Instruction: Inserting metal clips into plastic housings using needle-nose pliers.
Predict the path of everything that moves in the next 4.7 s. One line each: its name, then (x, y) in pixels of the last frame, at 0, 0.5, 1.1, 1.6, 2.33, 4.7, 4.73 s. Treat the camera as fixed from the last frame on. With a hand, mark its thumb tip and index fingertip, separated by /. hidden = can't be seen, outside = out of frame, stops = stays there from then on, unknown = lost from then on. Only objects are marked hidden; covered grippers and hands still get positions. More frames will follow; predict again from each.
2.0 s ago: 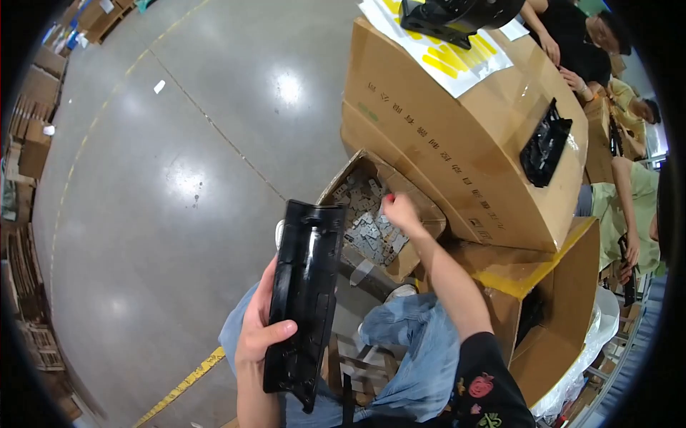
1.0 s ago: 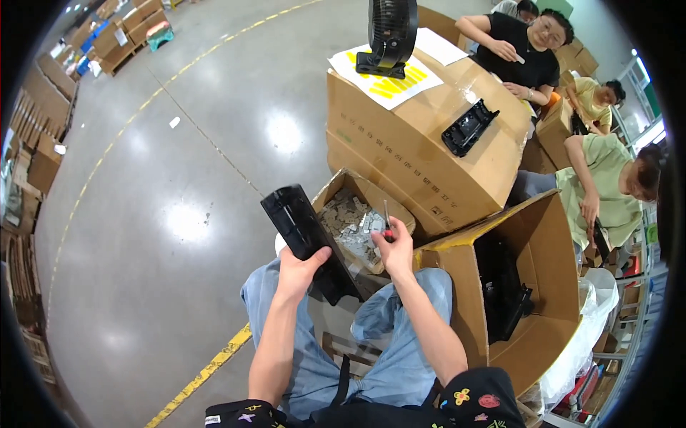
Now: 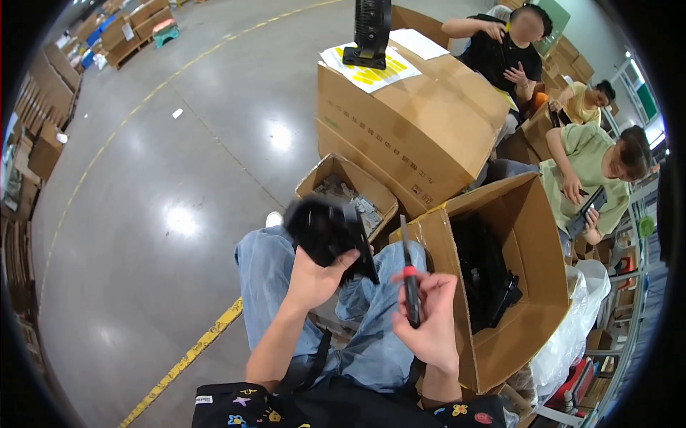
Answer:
black plastic housing: (330, 233) (327, 236) (345, 240) (317, 250) (313, 254) (280, 233) (284, 235)
red and black needle-nose pliers: (409, 273) (370, 317) (367, 315) (362, 324) (362, 322) (313, 310) (316, 312)
left hand: (354, 248)/(353, 241) (340, 261)/(340, 253) (338, 273)/(337, 264) (329, 280)/(328, 271) (321, 277)/(317, 271) (251, 274)/(281, 236) (254, 277)/(284, 238)
right hand: (394, 311)/(420, 295) (372, 377)/(363, 348) (378, 362)/(364, 345) (368, 367)/(366, 354) (410, 354)/(360, 343) (370, 371)/(332, 338) (373, 374)/(334, 340)

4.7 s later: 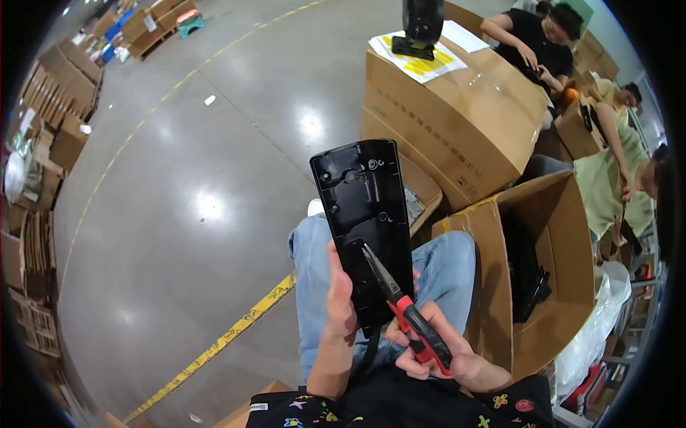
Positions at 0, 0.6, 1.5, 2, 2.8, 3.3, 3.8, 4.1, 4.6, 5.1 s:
black plastic housing: (367, 227) (379, 235) (379, 242) (360, 251) (347, 241) (299, 248) (311, 252) (308, 252) (308, 259) (277, 276)
red and black needle-nose pliers: (402, 305) (407, 321) (395, 331) (398, 344) (393, 314) (390, 339) (374, 341) (375, 341) (373, 351) (352, 338)
left hand: (338, 271)/(361, 230) (355, 295)/(366, 236) (349, 294)/(343, 245) (328, 320)/(370, 274) (332, 315)/(322, 257) (286, 304)/(343, 245) (313, 325)/(361, 249) (313, 322)/(365, 248) (313, 316)/(362, 249) (293, 343)/(335, 253)
right hand: (460, 361)/(413, 332) (459, 359)/(422, 349) (418, 373)/(407, 355) (430, 376)/(376, 349) (418, 330)/(407, 301) (404, 381)/(406, 351) (467, 333)/(396, 389) (457, 324)/(410, 385) (413, 352)/(378, 383) (375, 343)/(380, 371)

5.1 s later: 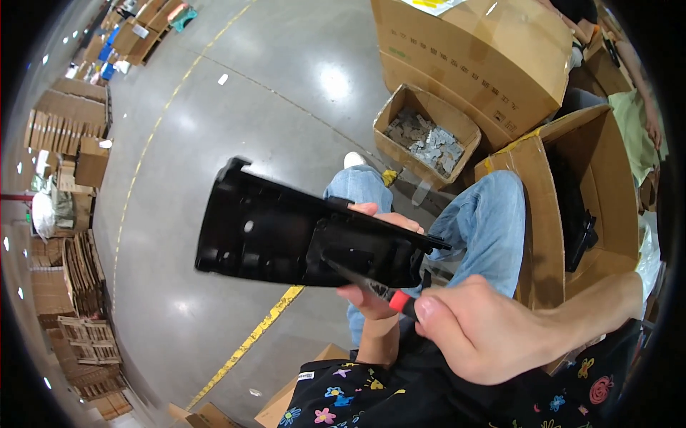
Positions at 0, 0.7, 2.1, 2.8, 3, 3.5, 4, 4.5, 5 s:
black plastic housing: (309, 235) (308, 219) (323, 251) (305, 296) (305, 272) (461, 201) (499, 208) (491, 212) (489, 217)
red and black needle-nose pliers: (397, 300) (409, 269) (409, 323) (384, 329) (413, 289) (537, 211) (560, 234) (555, 241) (551, 244)
left hand: (332, 310)/(373, 201) (318, 277)/(353, 198) (368, 287)/(341, 197) (325, 342)/(313, 239) (333, 339)/(346, 221) (432, 261)/(432, 205) (473, 270)/(427, 212) (470, 274)/(420, 226) (467, 278)/(414, 210)
right hand: (423, 305)/(430, 337) (424, 307)/(446, 283) (433, 340)/(435, 386) (403, 358)/(441, 344) (441, 308)/(469, 295) (480, 257)/(513, 228) (519, 262)/(539, 244) (518, 265)/(537, 250) (513, 274)/(531, 253)

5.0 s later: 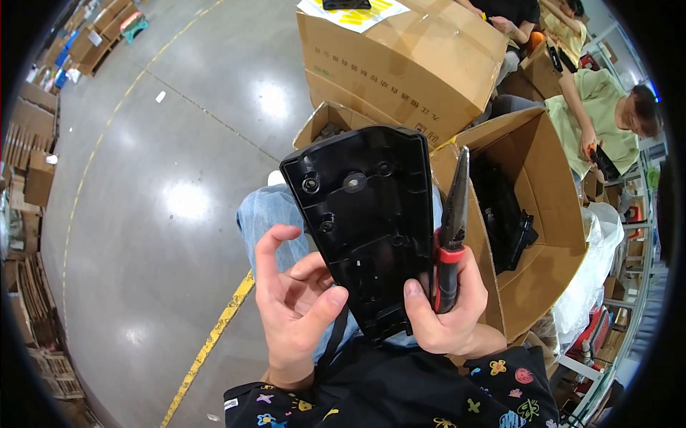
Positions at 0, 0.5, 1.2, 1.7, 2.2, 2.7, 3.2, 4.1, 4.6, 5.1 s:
black plastic housing: (369, 229) (368, 230) (272, 252) (265, 301) (265, 307) (255, 301) (235, 287) (230, 264) (233, 269) (230, 300)
red and black needle-nose pliers: (450, 250) (452, 245) (389, 343) (357, 353) (352, 355) (345, 345) (359, 336) (356, 333) (353, 336) (337, 350)
left hand: (346, 291)/(291, 228) (346, 298)/(285, 231) (303, 314)/(295, 208) (307, 356)/(246, 247) (305, 324)/(237, 278) (309, 318)/(232, 260) (281, 348)/(227, 221) (233, 354)/(276, 213) (276, 360)/(277, 213) (296, 317)/(191, 268)
right hand: (407, 284)/(425, 261) (407, 283)/(424, 257) (500, 369)/(407, 374) (489, 322)/(392, 391) (421, 376)/(382, 397) (393, 401)/(391, 368) (409, 350)/(409, 337) (401, 369)/(401, 350) (394, 391)/(402, 355) outside/(383, 375)

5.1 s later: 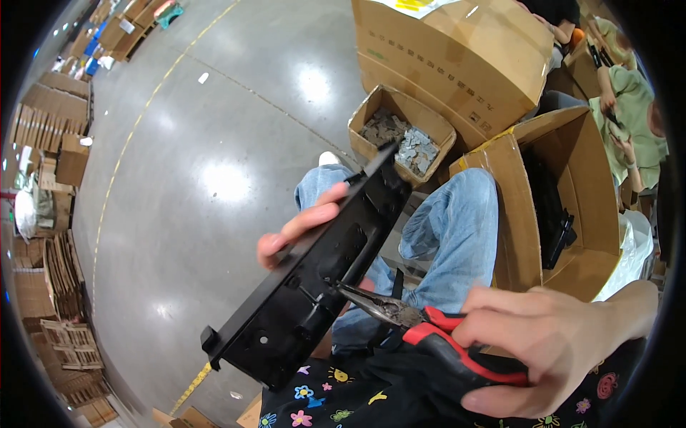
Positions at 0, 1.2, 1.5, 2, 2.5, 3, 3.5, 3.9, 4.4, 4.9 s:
black plastic housing: (316, 270) (363, 268) (356, 269) (350, 254) (365, 242) (231, 266) (302, 231) (338, 223) (362, 199) (427, 206)
red and black needle-nose pliers: (422, 324) (428, 333) (427, 321) (433, 339) (440, 322) (410, 359) (402, 328) (422, 302) (465, 188) (514, 199)
left hand: (380, 290)/(277, 233) (369, 328)/(298, 280) (382, 330)/(297, 267) (340, 311)/(301, 288) (369, 307)/(316, 307) (337, 273)/(327, 383) (276, 248)/(250, 291) (290, 243)/(270, 254) (338, 246)/(371, 187) (414, 260)/(393, 202)
right hand: (467, 406)/(464, 351) (475, 391)/(473, 352) (478, 366)/(492, 335) (504, 420)/(463, 364) (513, 345)/(477, 360) (479, 412)/(463, 381) (458, 376)/(449, 337) (485, 295)/(490, 291) (448, 260)/(457, 214) (458, 255)/(487, 219)

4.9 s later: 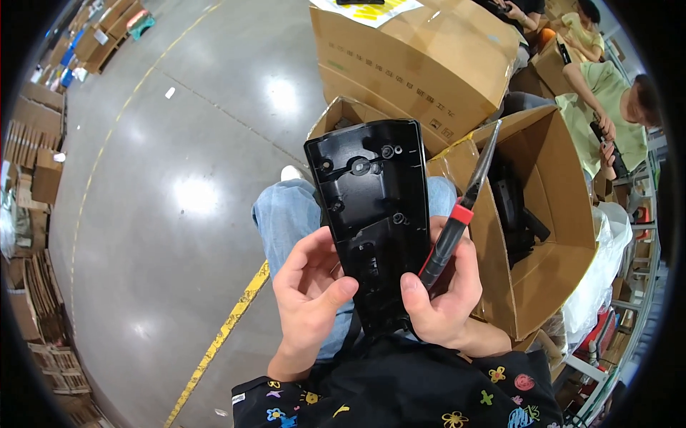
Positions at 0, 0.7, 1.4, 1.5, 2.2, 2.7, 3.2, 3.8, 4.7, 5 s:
black plastic housing: (375, 223) (372, 228) (376, 226) (381, 216) (397, 204) (391, 195) (459, 60) (459, 40) hidden hidden
red and black needle-nose pliers: (461, 214) (475, 239) (480, 230) (482, 218) (499, 208) (482, 185) (505, 58) (498, 224) (522, 228) (538, 227)
black plastic housing: hidden hidden hidden hidden hidden hidden hidden (493, 272) (506, 256) (509, 169)
left hand: (356, 282)/(334, 225) (365, 295)/(327, 236) (370, 293)/(363, 239) (379, 291)/(372, 238) (401, 260)/(391, 208) (399, 238)/(388, 197) (358, 190)/(360, 182) (344, 197)/(347, 195) (361, 186)/(366, 186) (455, 170)/(468, 179)
right hand: (402, 275)/(431, 237) (404, 289)/(443, 255) (413, 280)/(449, 245) (419, 270)/(453, 234) (435, 253)/(473, 218) (432, 227)/(459, 194) (491, 51)/(497, 62) (494, 224)/(496, 223) (506, 231)/(524, 221) (512, 208)/(541, 188)

